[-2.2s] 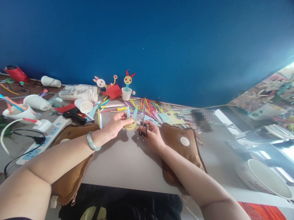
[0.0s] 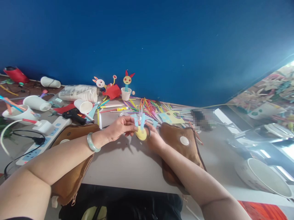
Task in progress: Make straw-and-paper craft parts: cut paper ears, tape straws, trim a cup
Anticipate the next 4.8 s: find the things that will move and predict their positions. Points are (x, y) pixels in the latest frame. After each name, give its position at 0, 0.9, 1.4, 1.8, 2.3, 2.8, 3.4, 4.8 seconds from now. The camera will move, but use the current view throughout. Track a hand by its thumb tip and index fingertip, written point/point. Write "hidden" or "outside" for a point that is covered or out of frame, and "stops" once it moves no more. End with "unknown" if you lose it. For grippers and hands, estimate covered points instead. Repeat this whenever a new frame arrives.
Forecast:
yellow paper rabbit head with blue ears: (141, 132) (138, 129) (138, 131) (137, 132) (137, 132) (137, 132) (137, 132) (131, 101)
black-handled scissors: (145, 127) (145, 128) (144, 135) (144, 136) (144, 136) (144, 136) (144, 136) (139, 135)
left hand: (139, 128)/(138, 125) (136, 120)/(133, 122) (136, 122)/(132, 124) (137, 124)/(132, 125) (136, 124)/(132, 125) (137, 124)/(132, 126) (136, 124)/(132, 126) (129, 100)/(123, 99)
right hand: (141, 126)/(141, 126) (140, 129)/(144, 123) (137, 139)/(141, 131) (136, 139)/(141, 131) (136, 138)/(141, 131) (136, 138)/(142, 131) (137, 139)/(142, 131) (141, 139)/(142, 135)

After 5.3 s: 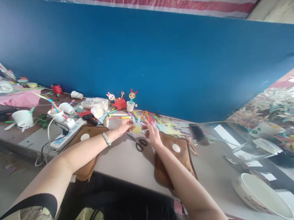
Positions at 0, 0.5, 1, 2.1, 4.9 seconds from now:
yellow paper rabbit head with blue ears: (137, 129) (137, 131) (139, 129) (137, 134) (115, 124)
left hand: (138, 126)/(134, 124) (139, 128)/(136, 126) (142, 134)/(142, 134) (140, 131)/(136, 135) (115, 121)/(116, 114)
right hand: (146, 124)/(142, 128) (139, 127)/(141, 132) (139, 131)/(139, 130) (138, 130)/(140, 133) (121, 137)/(120, 132)

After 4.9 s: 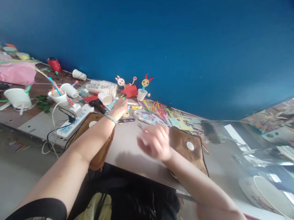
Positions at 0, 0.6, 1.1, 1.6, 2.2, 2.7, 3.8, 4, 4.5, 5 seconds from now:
pale lavender straw: hidden hidden hidden hidden hidden hidden (164, 108) (163, 105) (160, 103) (147, 111)
left hand: (125, 111)/(126, 103) (126, 108)/(126, 104) (126, 106)/(126, 103) (132, 105)/(133, 104) (138, 111)/(140, 111) (140, 111)/(141, 111) (142, 119)/(144, 119) (142, 119)/(143, 119) (145, 119)/(146, 119) (150, 108)/(147, 113)
right hand: (137, 132)/(135, 126) (134, 113)/(136, 114) (132, 115)/(132, 113) (162, 111)/(161, 112) (162, 115)/(166, 118) (166, 119)/(166, 120) (166, 114)/(165, 117) (166, 112)/(164, 115) (160, 110)/(160, 115) (149, 119)/(149, 122)

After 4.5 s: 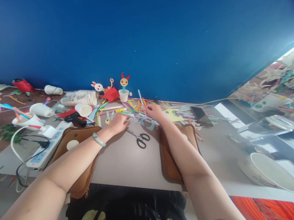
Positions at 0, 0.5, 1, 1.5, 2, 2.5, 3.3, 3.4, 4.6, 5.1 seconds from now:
pale lavender straw: (142, 101) (127, 113) (127, 117) (122, 107) (127, 126) (129, 132) (130, 131) (130, 130) (129, 129) (131, 125)
left hand: (130, 121)/(131, 120) (129, 110)/(128, 115) (126, 107)/(125, 113) (123, 106)/(123, 105) (130, 114)/(133, 116) (134, 123)/(133, 125) (136, 123)/(130, 124) (135, 123)/(130, 124) (132, 120)/(131, 120) (132, 116)/(129, 117)
right hand: (143, 108)/(145, 113) (131, 121)/(133, 124) (131, 127)/(133, 129) (135, 114)/(136, 116) (139, 112)/(138, 113) (133, 117)/(132, 117) (131, 118)/(134, 120) (131, 118)/(134, 121) (137, 111)/(137, 111) (128, 119)/(129, 121)

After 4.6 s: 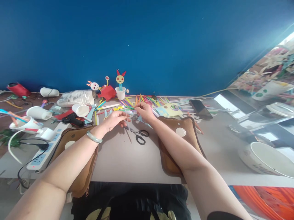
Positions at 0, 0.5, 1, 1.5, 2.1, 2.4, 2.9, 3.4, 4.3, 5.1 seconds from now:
pale lavender straw: (128, 126) (129, 122) (124, 115) (122, 113) (121, 113) (120, 112) (122, 115) (125, 123) (126, 127) (124, 122)
left hand: (130, 117)/(128, 117) (129, 113)/(126, 114) (124, 107)/(120, 110) (120, 104)/(116, 108) (120, 104)/(117, 106) (124, 107)/(120, 109) (120, 104)/(119, 109) (129, 113)/(127, 116) (133, 121)/(129, 123) (129, 114)/(127, 117)
right hand: (135, 108)/(135, 108) (126, 117)/(127, 118) (125, 125)/(127, 128) (131, 126)/(123, 123) (127, 129)/(135, 127) (126, 127)/(129, 129) (129, 130)/(136, 127) (139, 105)/(140, 108) (134, 105)/(137, 103) (133, 102)/(136, 106)

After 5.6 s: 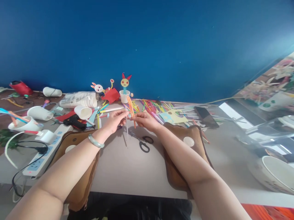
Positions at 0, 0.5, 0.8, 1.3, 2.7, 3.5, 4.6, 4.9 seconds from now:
pale lavender straw: (127, 122) (126, 122) (126, 123) (128, 125) (127, 133) (125, 124) (123, 122) (122, 122)
orange and yellow straw bunch: (132, 111) (130, 115) (130, 115) (132, 115) (126, 117) (130, 119) (127, 118) (127, 118)
left hand: (130, 112)/(129, 115) (131, 113)/(129, 117) (132, 114)/(130, 117) (131, 114)/(131, 118) (131, 117)/(129, 118) (128, 111)/(126, 117) (125, 108)/(123, 114) (124, 108)/(122, 113)
right hand: (131, 118)/(132, 121) (130, 121)/(131, 125) (130, 120)/(131, 124) (131, 121)/(132, 125) (131, 119)/(128, 118) (128, 118)/(129, 121) (128, 126)/(126, 127) (128, 126)/(125, 127)

